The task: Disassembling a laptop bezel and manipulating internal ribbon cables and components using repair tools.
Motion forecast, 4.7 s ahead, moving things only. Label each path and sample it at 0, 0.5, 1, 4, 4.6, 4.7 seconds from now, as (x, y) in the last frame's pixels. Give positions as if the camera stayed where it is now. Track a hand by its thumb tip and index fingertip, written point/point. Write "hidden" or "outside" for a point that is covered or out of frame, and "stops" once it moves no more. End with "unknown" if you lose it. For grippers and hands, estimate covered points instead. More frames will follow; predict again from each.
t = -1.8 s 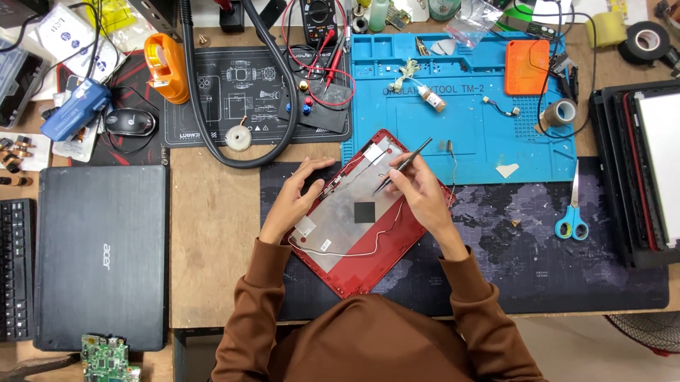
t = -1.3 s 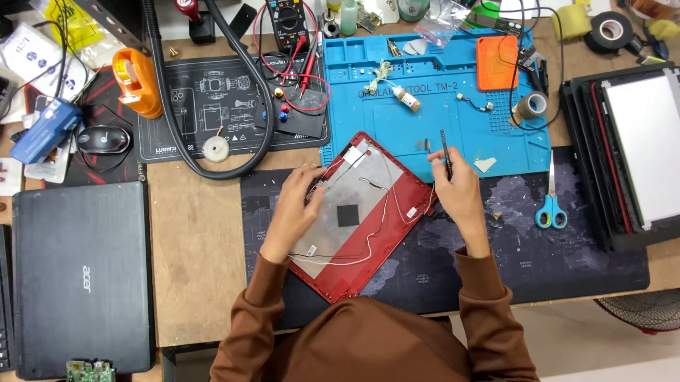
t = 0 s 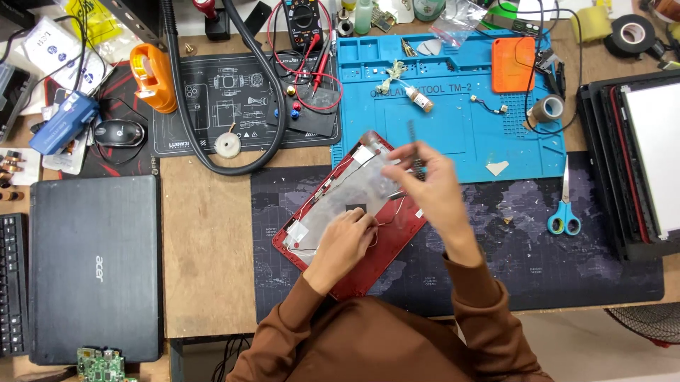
red laptop lid cover with wires: (356, 215) (360, 216) (360, 216) (347, 204) (382, 207) (411, 198)
black tweezers: (414, 149) (357, 191) (431, 160) (454, 193) stops
left hand: (376, 231)/(373, 227) (339, 234)/(338, 233) (316, 238)/(288, 225) (268, 196)/(272, 192) (286, 167)/(275, 157) (309, 151)/(310, 150)
right hand: (379, 171)/(388, 157) (343, 213)/(348, 205) (417, 169)/(422, 166) outside (483, 220)/(469, 200) (509, 215)/(494, 196)

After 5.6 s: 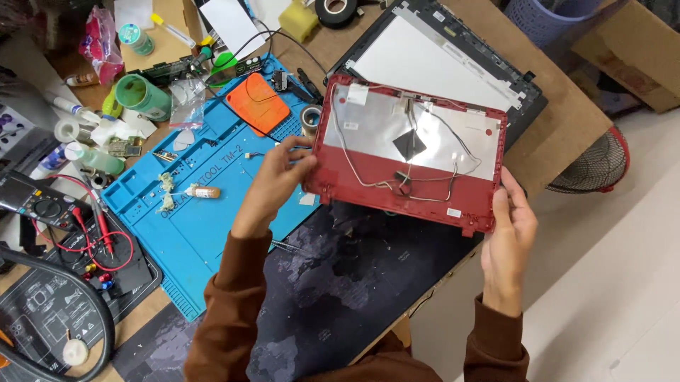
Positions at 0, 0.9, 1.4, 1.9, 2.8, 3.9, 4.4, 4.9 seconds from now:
red laptop lid cover with wires: (409, 154) (453, 78) (445, 77) (448, 79) (392, 152) (373, 157) (372, 157) (380, 167)
red laptop palmrest with keyboard backplate: hidden hidden hidden hidden (442, 66) (442, 66) (447, 63) (543, 49)
left hand: (316, 159)/(320, 142) (364, 57)/(373, 19) (346, 56)/(358, 42) (354, 55)/(361, 43) (313, 133)/(314, 127) (295, 171)/(295, 134) (289, 168)/(286, 130) (293, 168)/(293, 129)
right hand: (502, 189)/(503, 167) (506, 148)/(521, 132) (493, 148)/(510, 133) (497, 154)/(514, 134) (455, 227)/(478, 180) (499, 155)/(504, 152) (488, 134)/(506, 131) (566, 130)/(579, 118)

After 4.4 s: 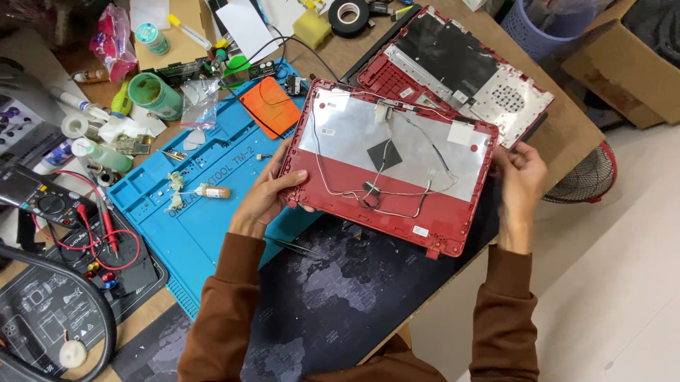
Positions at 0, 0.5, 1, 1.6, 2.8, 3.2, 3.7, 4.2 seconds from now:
red laptop lid cover with wires: (385, 163) (392, 173) (439, 104) (432, 93) stops
red laptop palmrest with keyboard backplate: (457, 76) (550, 68) (647, 84) (561, 86) (282, 238) (218, 287) (223, 290) (216, 291)
left hand: (303, 172)/(299, 134) (309, 171)/(306, 134) (363, 90)/(362, 51) (376, 68)/(374, 52) (196, 282)/(199, 273) (158, 341)/(164, 333) (166, 346)/(163, 337) (151, 337)/(135, 340)
right hand: (492, 144)/(508, 142) (567, 143)/(578, 132) (643, 170)/(645, 166) (579, 169)/(590, 156) (368, 238)/(369, 203) (279, 267)/(273, 235) (279, 256)/(280, 235) (269, 249)/(270, 233)

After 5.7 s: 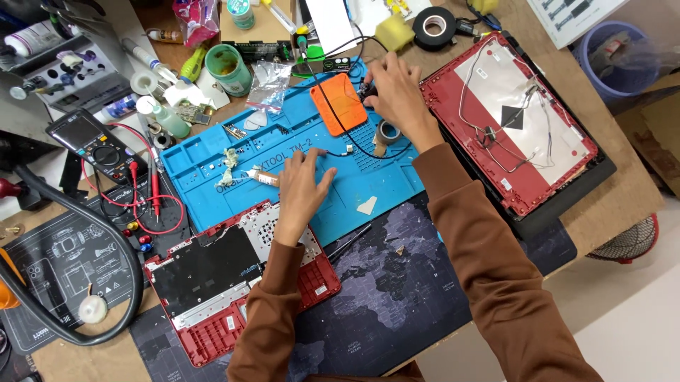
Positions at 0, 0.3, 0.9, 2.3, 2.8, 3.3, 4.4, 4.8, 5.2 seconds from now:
black tweezers: (348, 242) (348, 242) hidden (372, 236) (320, 225) (315, 227) hidden hidden hidden
red laptop palmrest with keyboard backplate: (240, 278) (240, 278) (240, 278) (240, 278) (244, 281) (241, 285) (227, 284) (229, 281) (234, 282)
small dark metal hinge pieces: (368, 91) (375, 97) (464, 97) (455, 105) stops
left hand: (334, 169)/(325, 156) (336, 170)/(325, 157) (423, 212)/(416, 200) (222, 280)/(227, 274) (181, 310)/(168, 306) (154, 314)/(158, 305) (127, 256)/(133, 249) (132, 254)/(136, 246) (134, 255)/(138, 247)
right hand: (366, 100)/(369, 82) (372, 104)/(374, 92) (455, 97)/(460, 96) (378, 243)/(379, 238) (302, 241)/(314, 231) (300, 238)/(309, 232) outside (13, 68)/(4, 63) (23, 65)/(27, 61)

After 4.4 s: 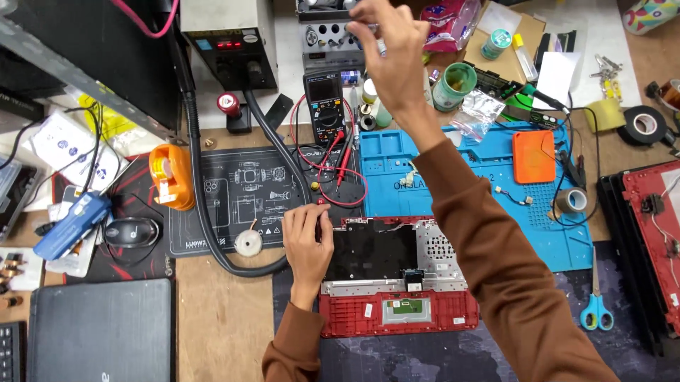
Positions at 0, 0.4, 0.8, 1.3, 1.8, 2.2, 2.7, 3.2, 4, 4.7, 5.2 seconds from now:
pair of black wired laptop speakers: (574, 170) (574, 170) (574, 170) (574, 170) (574, 170) (574, 170) (574, 170) (568, 165) (624, 177) (427, 276) (366, 302)
left hand: (324, 214)/(329, 209) (325, 213)/(330, 208) (326, 214)/(331, 209) (325, 215)/(329, 209) (327, 215)/(331, 216) (347, 219)/(344, 217) (512, 249)/(513, 242) (520, 214)/(525, 222) (527, 223)/(532, 224) (423, 287)/(424, 280) (334, 310)/(339, 302)
right hand: (348, 22)/(351, 11) (339, 22)/(339, 17) (337, 21)/(345, 19) (342, 31)/(339, 9) (408, 185)/(406, 180) (557, 228)/(553, 224) (608, 209)/(605, 201) (570, 176)/(565, 172) (640, 186)/(638, 182) (436, 291)/(439, 277) (396, 303)/(386, 295)

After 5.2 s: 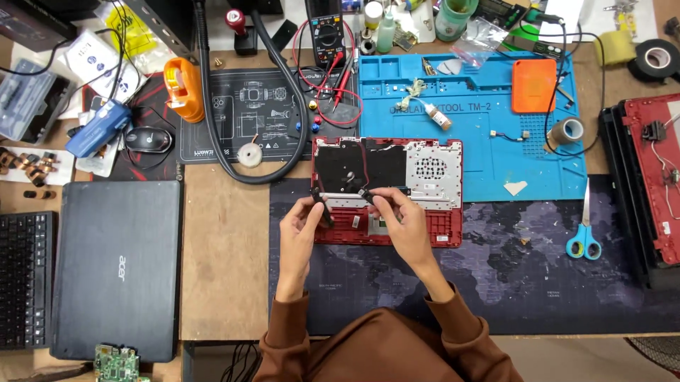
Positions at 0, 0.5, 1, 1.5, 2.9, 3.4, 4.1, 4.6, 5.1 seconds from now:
pair of black wired laptop speakers: (351, 201) (351, 208) (357, 190) (375, 183) (372, 186) (373, 187) (372, 187) (372, 188) (370, 176)
left hand: (321, 204)/(327, 200) (345, 207)/(350, 202) (310, 212)/(311, 192) (315, 212)/(318, 198) (317, 217)/(311, 201) (319, 216)/(313, 203) (307, 217)/(310, 200) (307, 199)/(310, 199) (329, 72)/(332, 66)
right hand: (378, 200)/(369, 195) (358, 214)/(349, 218) (411, 177)/(401, 174) (458, 163)/(444, 165) (329, 207)/(325, 201) (332, 207)/(327, 204) (321, 221)/(322, 201) (332, 221)/(329, 203) (357, 19)/(365, 19)

